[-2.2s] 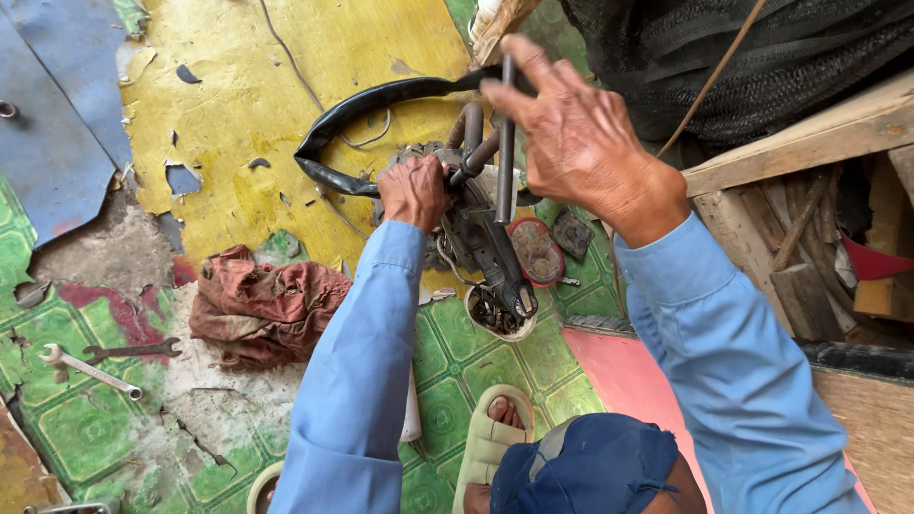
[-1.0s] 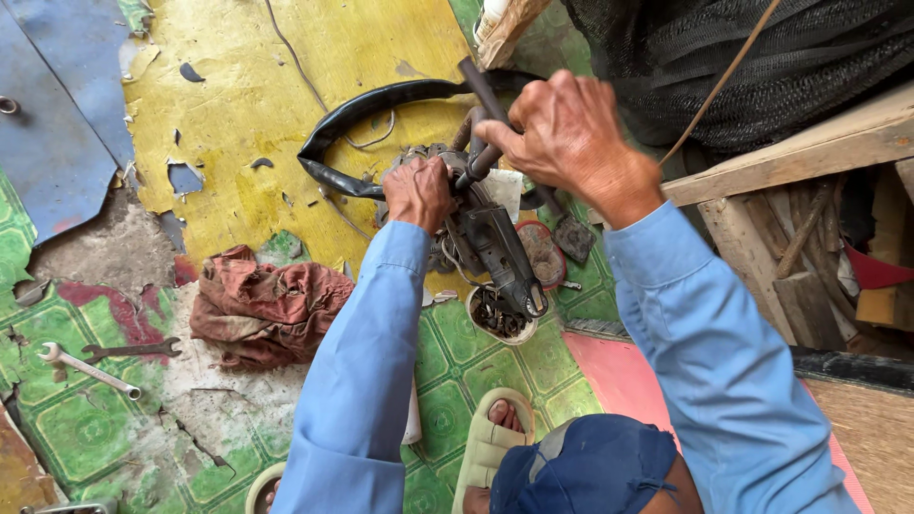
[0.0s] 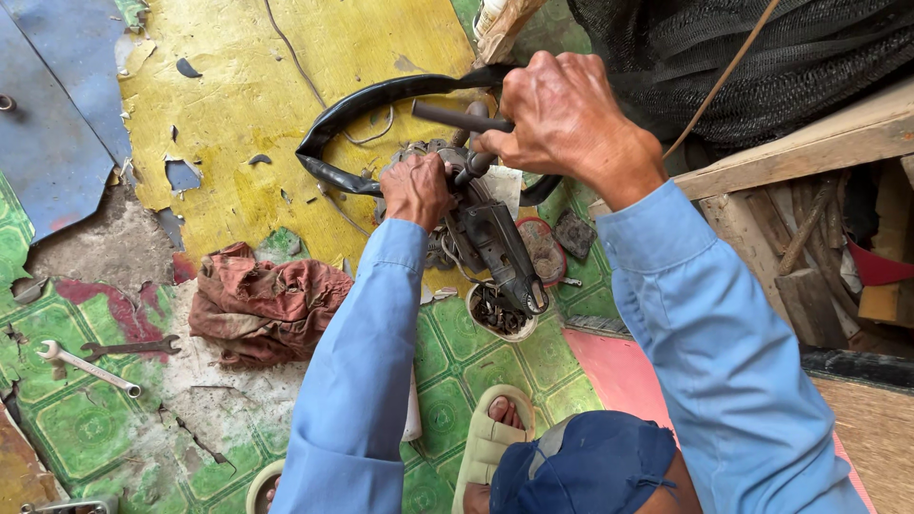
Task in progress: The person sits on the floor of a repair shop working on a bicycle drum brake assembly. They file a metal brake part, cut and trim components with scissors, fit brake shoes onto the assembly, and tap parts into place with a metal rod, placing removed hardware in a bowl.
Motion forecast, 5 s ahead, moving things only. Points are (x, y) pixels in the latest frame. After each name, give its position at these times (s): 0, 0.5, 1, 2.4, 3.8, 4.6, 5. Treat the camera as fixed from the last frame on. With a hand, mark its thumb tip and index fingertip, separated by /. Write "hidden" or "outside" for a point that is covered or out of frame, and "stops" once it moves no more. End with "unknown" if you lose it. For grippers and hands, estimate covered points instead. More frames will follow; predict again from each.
red-rimmed oval lid: (541, 251) (541, 251) (541, 251) (541, 251) (540, 249) (504, 313) (497, 311)
dark square pad: (574, 234) (574, 234) (574, 234) (575, 230) (594, 258) stops
left hand: (451, 192)/(436, 178) (438, 188)/(426, 184) (400, 225)/(398, 222) (482, 325)/(456, 290) (490, 331)/(469, 292) (478, 303)/(474, 303) (478, 312)/(468, 310)
right hand: (478, 149)/(526, 114) (573, 100)/(576, 97) (542, 252)/(570, 219) (552, 230)/(584, 211) (535, 256)/(560, 214) (508, 336)/(515, 271) (496, 338)/(500, 289)

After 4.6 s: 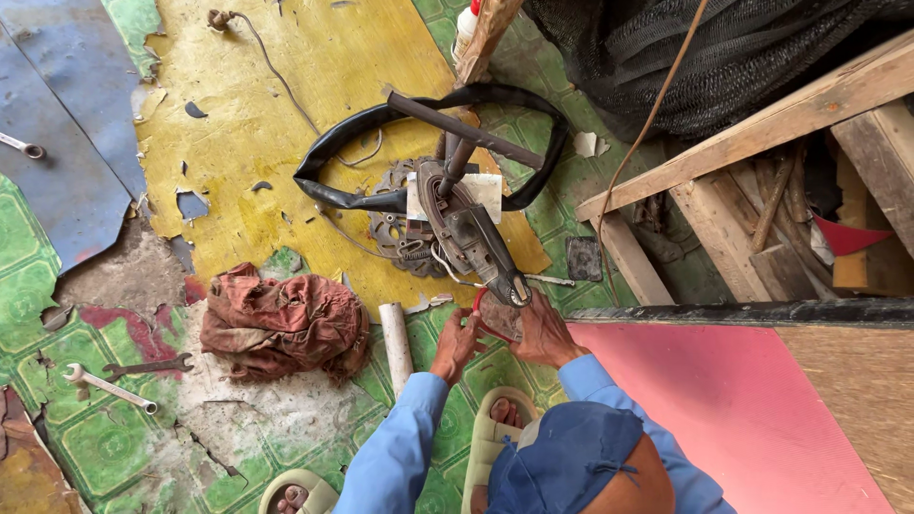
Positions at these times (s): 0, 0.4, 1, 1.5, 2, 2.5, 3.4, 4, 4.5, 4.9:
red-rimmed oval lid: (501, 316) (495, 316) (525, 290) (560, 229) (569, 238) stops
white tub of bolts: (501, 323) (497, 322) hidden hidden (566, 254) stops
white plastic tube: (397, 354) (397, 354) (397, 354) (397, 354) (399, 376) (417, 376) (459, 372) (488, 353) (528, 357) (527, 264)
thin white-handled tool: (550, 280) (550, 280) (550, 280) hidden hidden hidden (495, 306) (515, 392) hidden hidden
left hand: (478, 311)/(476, 312) (480, 320)/(470, 320) (482, 318)/(474, 314) (470, 334)/(459, 324) (431, 324)/(418, 314) (429, 339)/(386, 315) (470, 335)/(443, 321) (491, 318)/(463, 310) (498, 336)/(491, 340) (430, 283)/(424, 289)
right hand: (509, 340)/(510, 276) (497, 343)/(498, 294) (497, 297)/(529, 250) (525, 240)/(572, 194) (510, 291)/(510, 267) (502, 288)/(503, 276) (504, 320)/(507, 314) (496, 336)/(491, 336) (537, 329)/(534, 324) (534, 254)/(538, 253)

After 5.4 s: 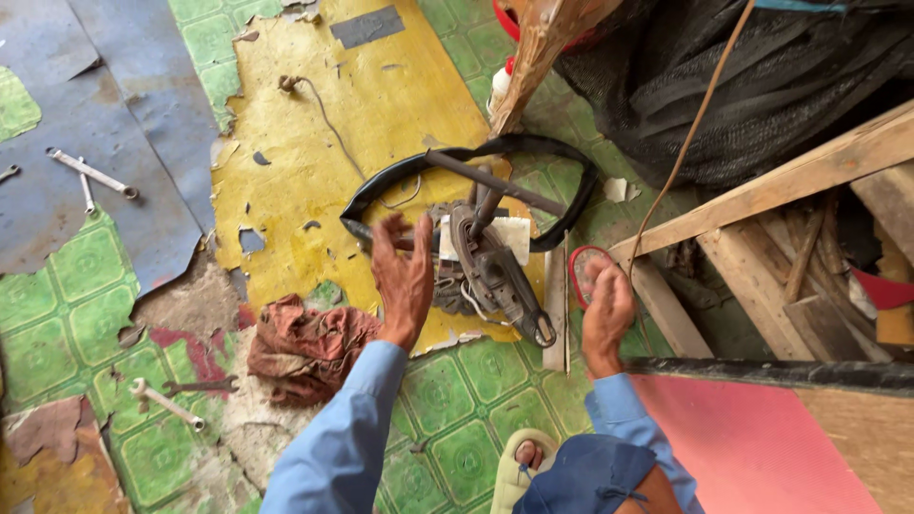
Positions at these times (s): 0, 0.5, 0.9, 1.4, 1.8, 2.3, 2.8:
metal T-handle screw of the press: (496, 183) (499, 183) (510, 207) (510, 249) (518, 260) (521, 286) (533, 303)
left hand: (426, 219)/(404, 217) (514, 142)/(490, 161) (522, 170)/(499, 189) (510, 192)/(496, 220) (512, 203)/(504, 230) (514, 222)/(506, 255) (528, 244)/(518, 269)
right hand: (605, 267)/(592, 257) (505, 203)/(502, 187) (503, 223)/(510, 190) (508, 269)/(528, 271) (520, 282)/(533, 287) (525, 304)/(535, 299) (537, 314)/(546, 312)

